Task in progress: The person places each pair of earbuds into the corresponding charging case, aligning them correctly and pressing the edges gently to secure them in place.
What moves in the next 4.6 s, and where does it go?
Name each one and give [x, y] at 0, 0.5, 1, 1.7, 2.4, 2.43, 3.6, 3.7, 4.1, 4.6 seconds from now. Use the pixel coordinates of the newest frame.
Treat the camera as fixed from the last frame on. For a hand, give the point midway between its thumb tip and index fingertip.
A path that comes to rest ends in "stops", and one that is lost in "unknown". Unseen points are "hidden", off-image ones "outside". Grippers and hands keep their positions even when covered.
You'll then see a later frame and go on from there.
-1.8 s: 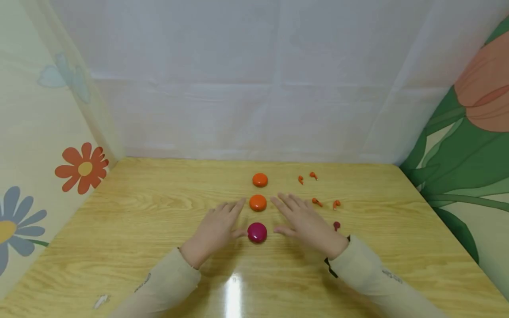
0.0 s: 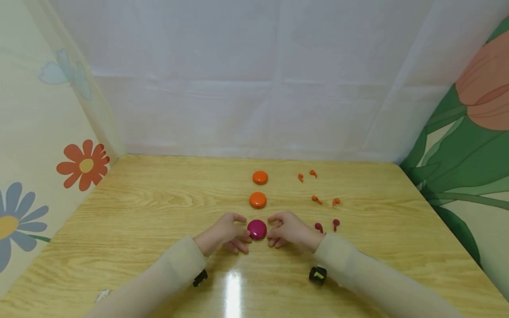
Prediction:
round magenta charging case: [257, 230] [257, 229] [257, 230] [260, 221] [261, 216] [261, 216] [263, 213] stops
left hand: [251, 229] [253, 231] [256, 233] [258, 224] [265, 222] [264, 222] [268, 218] stops
right hand: [271, 229] [267, 233] [266, 234] [267, 227] [268, 221] [268, 220] [270, 210] [270, 209] [270, 207] [270, 204]

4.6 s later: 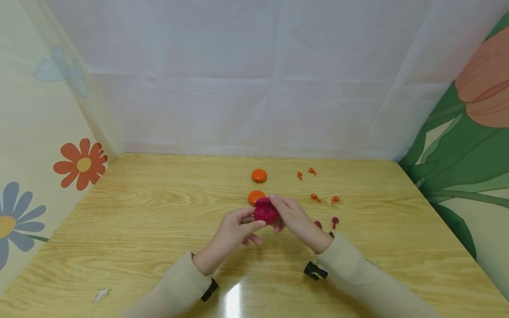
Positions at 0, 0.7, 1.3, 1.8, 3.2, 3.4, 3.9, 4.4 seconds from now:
round magenta charging case: [266, 212] [259, 210] stops
magenta earbud: [318, 224] [318, 224] [318, 224] [318, 224] [318, 224] [317, 224] [311, 218] [310, 214]
left hand: [270, 219] [263, 217] stops
right hand: [269, 202] [300, 206] [317, 210] [323, 217] [326, 236] [326, 234] [318, 229] [315, 225]

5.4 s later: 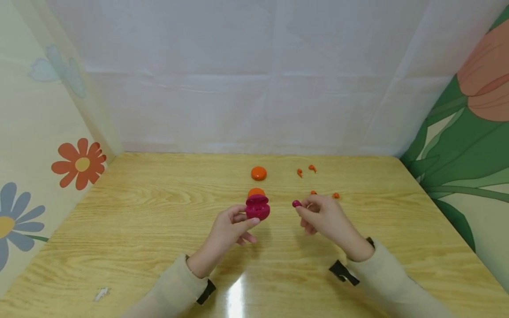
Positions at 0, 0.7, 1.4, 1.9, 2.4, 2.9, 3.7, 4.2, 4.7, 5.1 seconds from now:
magenta earbud: [297, 204] [285, 200] [269, 202] [261, 202] [257, 207] hidden hidden hidden hidden hidden
right hand: [302, 214] [287, 209] [271, 209] [264, 211] [264, 216] [265, 216] [303, 210] [324, 214] [336, 222] [342, 222]

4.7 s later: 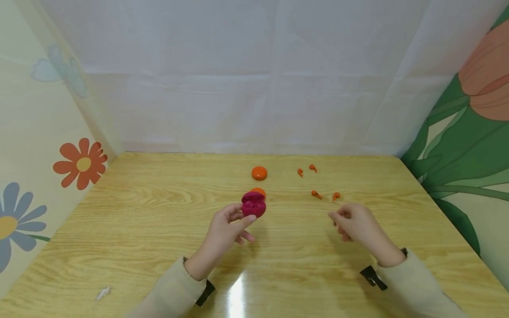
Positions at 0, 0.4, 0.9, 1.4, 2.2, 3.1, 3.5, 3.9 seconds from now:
magenta earbud: [335, 223] [335, 223] [335, 223] [336, 215] [328, 209] [311, 202] [305, 200] [296, 198]
right hand: [337, 222] [343, 222] [343, 228] [342, 227] [331, 222] [311, 213] [307, 212] [297, 211]

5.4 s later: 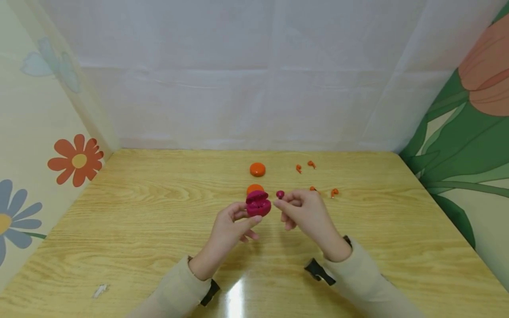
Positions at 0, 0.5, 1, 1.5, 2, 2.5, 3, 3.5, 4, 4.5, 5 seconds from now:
round magenta charging case: [258, 204] [258, 204] [259, 204] [260, 204] [261, 205] [262, 205] [257, 205] [245, 208] [233, 211] [225, 213] [217, 215]
magenta earbud: [280, 194] [275, 194] [270, 194] [268, 196] hidden hidden hidden hidden hidden hidden hidden
left hand: [264, 214] [264, 214] [265, 215] [266, 214] [265, 213] [265, 212] [261, 211] [247, 214] [235, 216] [225, 219] [216, 221]
right hand: [280, 206] [274, 206] [269, 207] [268, 209] [275, 196] [274, 196] [268, 200] [254, 206] [242, 210] [235, 214] [228, 216]

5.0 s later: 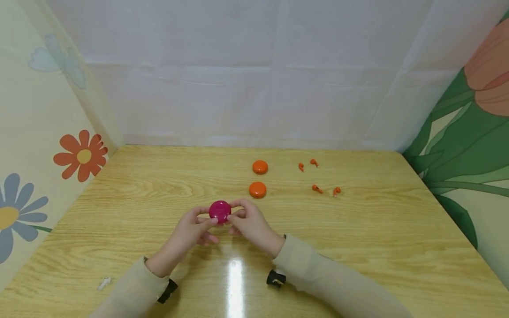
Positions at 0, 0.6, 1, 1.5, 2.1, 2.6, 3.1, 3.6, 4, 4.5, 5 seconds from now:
round magenta charging case: [220, 212] [216, 213] [214, 215] [212, 217] [211, 219] [210, 220] [210, 221] hidden hidden hidden hidden
left hand: [218, 217] [213, 219] [212, 221] [209, 225] [205, 226] [205, 229] [199, 224] [219, 210] [233, 204] [242, 199] [249, 195]
right hand: [230, 213] [225, 216] [222, 218] [219, 219] [218, 221] [219, 222] [232, 218] [251, 209] [262, 203] [269, 196] [272, 192]

